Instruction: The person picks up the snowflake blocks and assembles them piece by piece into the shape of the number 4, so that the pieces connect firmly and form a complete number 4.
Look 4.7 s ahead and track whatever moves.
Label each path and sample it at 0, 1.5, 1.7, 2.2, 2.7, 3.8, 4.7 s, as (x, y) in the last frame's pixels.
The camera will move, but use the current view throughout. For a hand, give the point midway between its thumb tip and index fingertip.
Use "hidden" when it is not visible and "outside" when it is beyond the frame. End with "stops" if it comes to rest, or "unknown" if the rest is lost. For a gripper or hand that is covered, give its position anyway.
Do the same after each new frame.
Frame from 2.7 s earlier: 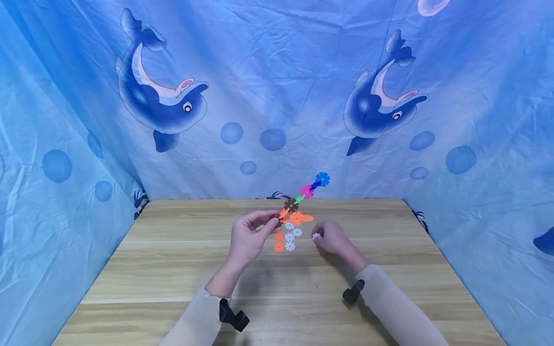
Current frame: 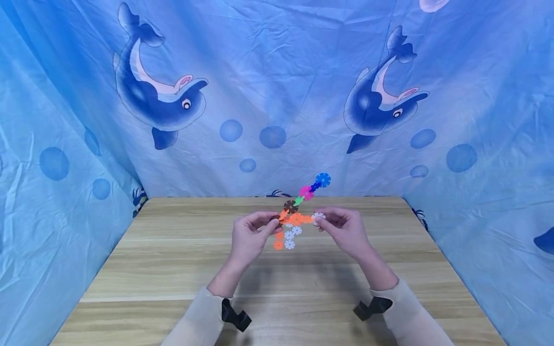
multicolored snowflake block assembly: (291, 207) (287, 216) (287, 217) (287, 214) (276, 208) stops
white snowflake block: (319, 219) (313, 223) (313, 225) (312, 222) (303, 219) stops
white snowflake block: (296, 230) (296, 230) (296, 230) (296, 230) (296, 230) (309, 239) (319, 214)
left hand: (274, 220) (294, 228) (294, 229) (294, 225) (283, 220) stops
right hand: (311, 218) (304, 224) (304, 227) (304, 224) (299, 223) (301, 242) (312, 216)

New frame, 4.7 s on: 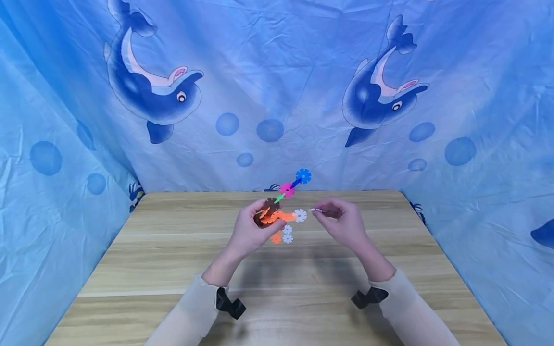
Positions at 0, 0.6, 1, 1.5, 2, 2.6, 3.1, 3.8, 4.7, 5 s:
white snowflake block: (316, 210) (313, 214) (312, 215) (312, 217) (310, 217) (308, 211) (309, 212) (307, 213) (305, 213) (310, 214)
white snowflake block: (287, 238) (287, 238) (287, 238) (287, 238) (287, 238) (287, 238) (289, 239) (291, 249) (303, 238) (322, 216)
right hand: (309, 212) (308, 217) (306, 217) (307, 220) (304, 220) (295, 226) (280, 246) (284, 255) (297, 239) (317, 216)

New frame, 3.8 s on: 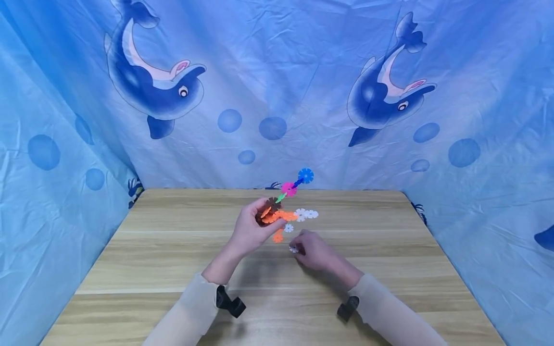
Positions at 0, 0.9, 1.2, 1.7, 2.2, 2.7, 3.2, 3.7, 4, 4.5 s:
multicolored snowflake block assembly: (274, 204) (271, 202) (277, 204) (284, 207) (281, 209) (283, 209) (282, 210) (272, 201) stops
white snowflake block: (300, 214) (298, 214) (304, 215) (312, 219) (308, 220) (309, 221) (307, 220) (301, 211) stops
white snowflake block: (312, 213) (310, 213) (315, 215) (324, 219) (320, 219) (321, 221) (319, 219) (312, 210) stops
white snowflake block: (293, 249) (307, 238) (328, 217) (337, 219) (332, 220) (333, 223) (331, 222) (324, 208) stops
left hand: (278, 217) (276, 215) (283, 217) (290, 220) (287, 220) (290, 220) (287, 220) (279, 213) stops
right hand: (286, 254) (300, 239) (321, 217) (329, 216) (323, 217) (325, 220) (322, 218) (313, 210) (283, 228) (271, 245)

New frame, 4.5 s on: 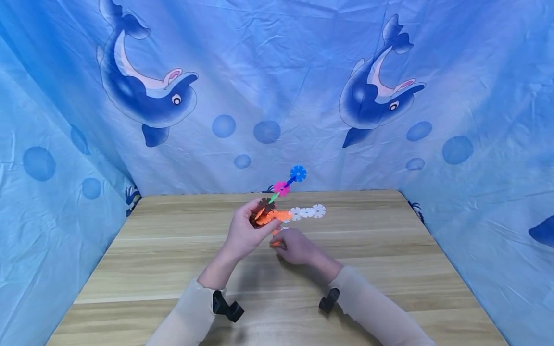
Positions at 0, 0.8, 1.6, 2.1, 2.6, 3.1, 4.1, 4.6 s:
multicolored snowflake block assembly: (267, 205) (270, 205) (270, 206) (274, 214) (284, 241) (277, 238) stops
white snowflake block: (307, 212) (310, 213) (310, 209) (311, 211) (297, 210) (289, 206) stops
white snowflake block: (319, 210) (321, 211) (321, 206) (320, 205) (297, 199) (289, 195) (292, 197) (292, 200)
orange snowflake block: (276, 244) (286, 250) (301, 222) (309, 218) (307, 215) (304, 218) (303, 221) (300, 224)
left hand: (273, 216) (276, 215) (277, 219) (282, 221) (289, 227) (283, 220) stops
right hand: (268, 248) (277, 255) (295, 224) (302, 218) (301, 219) (298, 221) (295, 223) (295, 228)

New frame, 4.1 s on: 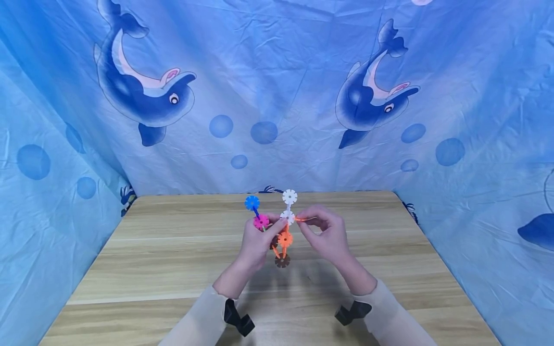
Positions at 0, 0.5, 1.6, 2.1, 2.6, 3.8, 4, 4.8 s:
right hand: (293, 222) (293, 227) (294, 228) (293, 226) (294, 216) (273, 233) (274, 238) (280, 242)

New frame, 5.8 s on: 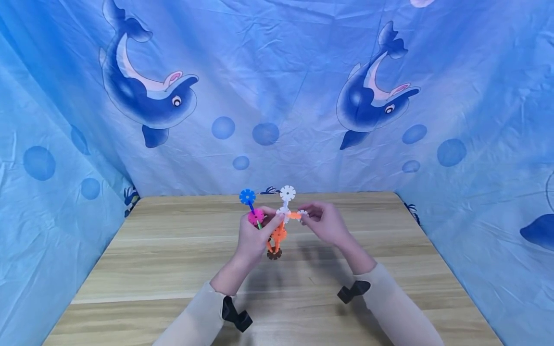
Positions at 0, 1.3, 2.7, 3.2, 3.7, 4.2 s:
multicolored snowflake block assembly: (271, 235) (272, 233) (270, 231) (268, 216) (259, 202) (258, 201)
white snowflake block: (283, 214) (284, 212) (286, 214) (295, 204) (290, 207) (287, 209)
white snowflake block: (286, 204) (285, 202) (289, 205) (303, 197) (301, 204) (298, 207)
white snowflake block: (287, 193) (286, 191) (293, 196) (312, 190) (311, 201) (308, 205)
white snowflake block: (303, 214) (307, 214) (305, 222) (308, 217) (293, 222) (287, 228)
right hand: (294, 215) (298, 211) (300, 219) (304, 217) (292, 224) (283, 228)

